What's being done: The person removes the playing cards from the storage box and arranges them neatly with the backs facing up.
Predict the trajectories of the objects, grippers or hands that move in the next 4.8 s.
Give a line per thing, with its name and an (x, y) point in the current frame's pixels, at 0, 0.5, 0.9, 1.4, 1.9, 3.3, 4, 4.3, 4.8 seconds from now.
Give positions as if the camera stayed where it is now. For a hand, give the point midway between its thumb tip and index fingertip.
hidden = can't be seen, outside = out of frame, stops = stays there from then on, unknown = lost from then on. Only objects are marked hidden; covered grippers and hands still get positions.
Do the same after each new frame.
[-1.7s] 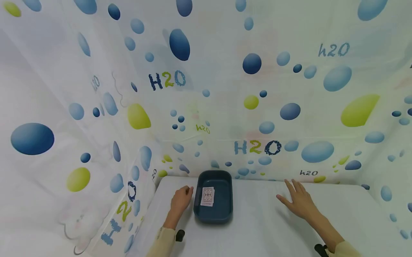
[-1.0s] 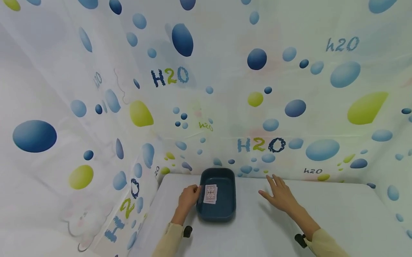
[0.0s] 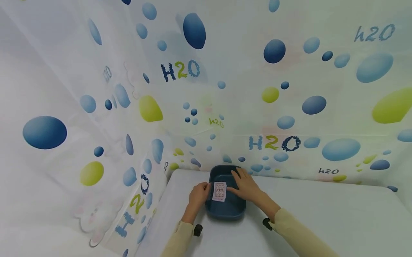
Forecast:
red-backed playing card: (220, 190) (219, 190) (219, 189) (219, 186) (224, 186) (263, 199) (264, 201) (265, 201) (263, 198)
right hand: (225, 180) (214, 184) (215, 187) (218, 182) (222, 181) (257, 193) (259, 194) (259, 193) (256, 189)

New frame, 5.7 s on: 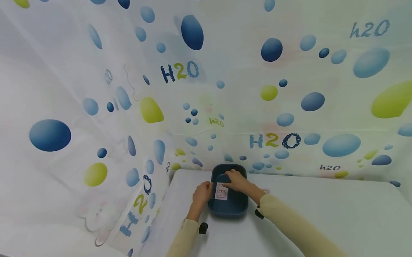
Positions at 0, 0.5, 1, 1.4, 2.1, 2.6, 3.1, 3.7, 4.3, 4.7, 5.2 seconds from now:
red-backed playing card: (221, 191) (221, 190) (221, 188) (223, 186) (236, 185) (247, 184) (260, 187) (274, 193) (281, 197) stops
right hand: (219, 180) (219, 188) (219, 183) (221, 179) (233, 176) (243, 176) (256, 179) (270, 185) (275, 190) stops

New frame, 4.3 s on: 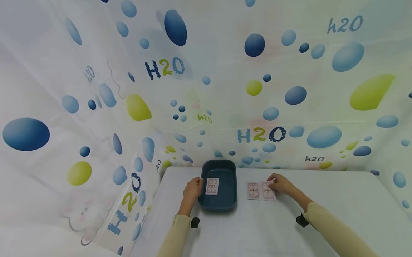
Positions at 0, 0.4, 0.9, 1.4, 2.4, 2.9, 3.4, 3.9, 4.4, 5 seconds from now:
right hand: (264, 184) (263, 184) (263, 184) (254, 176) unknown

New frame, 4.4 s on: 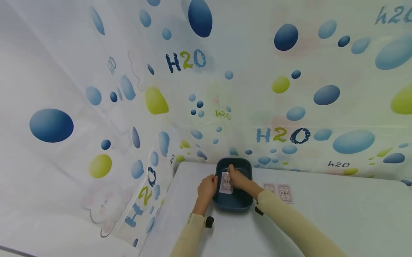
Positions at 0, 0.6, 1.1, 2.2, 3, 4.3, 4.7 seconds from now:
red-backed playing card: (226, 181) (233, 180) (245, 180) (271, 186) (295, 190) (301, 196) (301, 196)
right hand: (225, 176) (230, 174) (240, 174) (266, 178) (289, 183) (292, 180) (282, 178)

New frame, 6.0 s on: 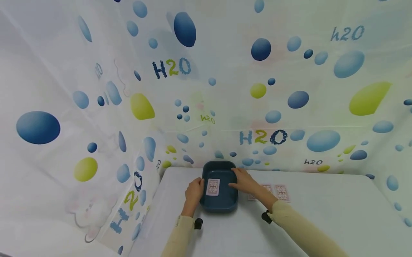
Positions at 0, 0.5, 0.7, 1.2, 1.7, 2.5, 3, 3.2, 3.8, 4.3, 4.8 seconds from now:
red-backed playing card: (213, 187) (213, 187) (213, 187) (212, 187) (212, 186) (216, 183) (228, 180) (233, 181) (246, 182) (258, 184) (274, 186)
right hand: (226, 176) (216, 179) (213, 180) (206, 182) (209, 183) (213, 178) (224, 175) (228, 175) (241, 176) (253, 178) (268, 180)

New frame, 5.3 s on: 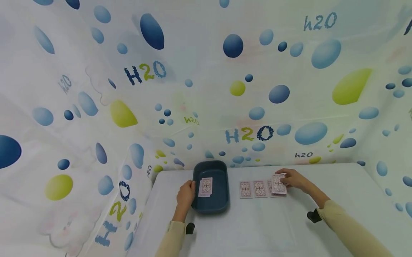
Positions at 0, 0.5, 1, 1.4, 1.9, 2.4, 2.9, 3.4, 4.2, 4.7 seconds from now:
red-backed playing card: (279, 183) (287, 185) (288, 185) (287, 187) stops
right hand: (273, 177) (281, 179) (281, 180) (282, 180) (266, 177) (244, 175) (225, 173) (206, 175) (201, 184) (201, 180)

